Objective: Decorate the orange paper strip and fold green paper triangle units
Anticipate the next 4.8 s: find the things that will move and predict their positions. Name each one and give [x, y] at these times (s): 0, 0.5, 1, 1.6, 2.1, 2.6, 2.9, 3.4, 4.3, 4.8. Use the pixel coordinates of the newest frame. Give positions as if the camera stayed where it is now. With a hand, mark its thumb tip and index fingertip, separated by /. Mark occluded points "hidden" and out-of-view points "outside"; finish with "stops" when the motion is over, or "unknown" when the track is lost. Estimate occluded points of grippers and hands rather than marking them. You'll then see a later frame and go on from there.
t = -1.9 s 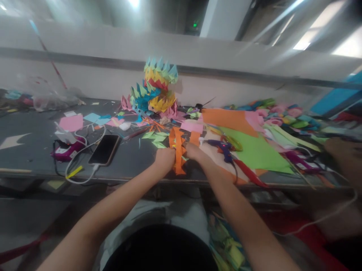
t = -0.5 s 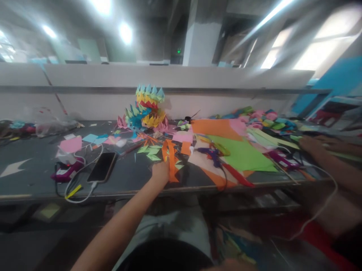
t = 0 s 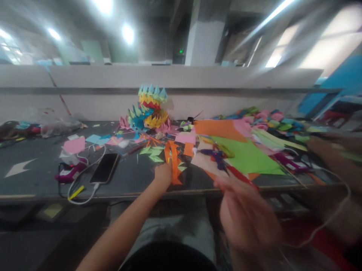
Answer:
right hand: [221, 194]/[213, 182] [182, 172]/[177, 172] [182, 173]/[177, 170] [181, 173]/[176, 171] [181, 172]/[177, 171] [181, 172]/[176, 171] [180, 172]/[176, 170] stops

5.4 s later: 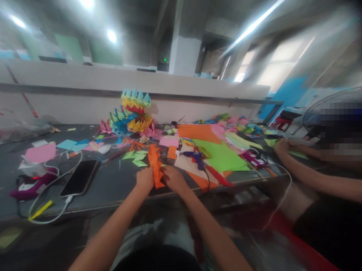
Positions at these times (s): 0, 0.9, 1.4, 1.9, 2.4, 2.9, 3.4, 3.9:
yellow glue stick: hidden [155, 162] [152, 166] [149, 170] [148, 168] [150, 168] [141, 164] [131, 170]
left hand: [154, 172]/[152, 173] [155, 168]/[156, 165] [151, 170]/[151, 166] [147, 170]/[147, 170] [151, 174]/[151, 170] [153, 177]/[155, 177] [138, 171]/[145, 168] [148, 176]/[153, 173]

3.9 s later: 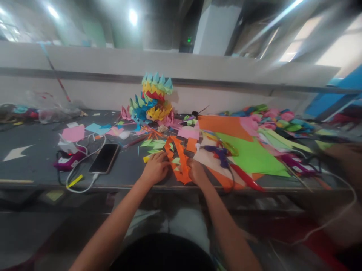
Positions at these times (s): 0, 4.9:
left hand: [166, 167]/[171, 164] [174, 176]/[174, 177]

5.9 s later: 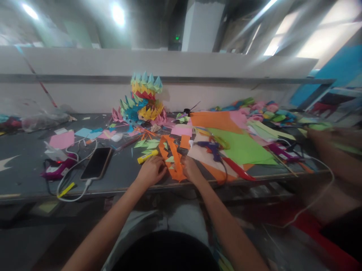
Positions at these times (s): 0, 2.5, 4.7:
orange paper strip ring: [172, 158] hidden [180, 167]
left hand: [165, 169]/[165, 167] [172, 174]/[173, 163] [170, 172]/[173, 163]

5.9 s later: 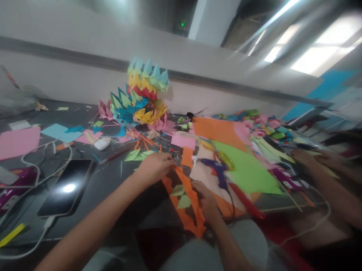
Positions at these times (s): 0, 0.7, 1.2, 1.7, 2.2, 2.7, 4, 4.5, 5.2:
orange paper strip ring: [184, 199] [173, 186] [183, 175] [181, 183] [181, 184] [181, 183] [182, 176] [189, 178] [186, 190]
dark blue hot glue gun: [217, 168] [213, 153] [201, 154] [201, 162] [189, 165] [188, 165] [191, 159] [192, 157] [186, 162]
left hand: [170, 165]/[175, 164] [159, 152]/[161, 150] [162, 149]/[162, 153] [162, 155]/[165, 153] [161, 155]/[165, 154] [161, 155]/[164, 154] [163, 152]/[163, 152] [168, 156]/[167, 157] [167, 159]/[169, 157]
right hand: [192, 191]/[190, 187] [219, 160]/[219, 156] [197, 163]/[201, 159] [200, 170]/[204, 164] [192, 172]/[192, 170] [192, 172]/[189, 170] [192, 168]/[193, 161] [195, 168]/[196, 161] [190, 169]/[190, 167]

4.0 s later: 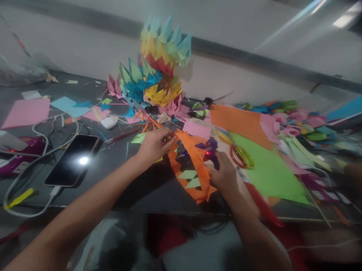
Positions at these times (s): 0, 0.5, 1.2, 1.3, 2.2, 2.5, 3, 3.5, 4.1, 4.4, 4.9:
orange paper strip ring: [192, 167] [200, 170] [195, 182] [195, 182] [194, 182] [194, 181] [195, 181] [198, 193] [198, 193] [198, 193] [200, 201]
dark blue hot glue gun: [208, 150] [209, 148] [200, 154] [200, 153] [205, 154] [214, 152] [234, 153] [234, 149] [239, 153] stops
small light green paper piece: hidden hidden hidden hidden hidden hidden hidden [170, 147] [170, 147] [174, 141] [180, 159]
left hand: [174, 138]/[174, 138] [179, 143]/[178, 144] [177, 147]/[180, 145] [177, 147]/[180, 145] [177, 147]/[180, 146] [175, 146]/[178, 144] [175, 146]/[180, 144] [160, 137]/[162, 137] [165, 146]/[171, 144] [169, 144]/[169, 140] [170, 160]/[176, 157]
right hand: [205, 160]/[208, 153] [209, 161]/[211, 153] [203, 161]/[202, 158] [202, 161]/[202, 159] [209, 162]/[207, 162] [210, 160]/[217, 153] [236, 158]/[242, 154] [227, 154]/[225, 155] [221, 154]/[219, 155] [215, 155]/[212, 155] [198, 163]/[195, 162]

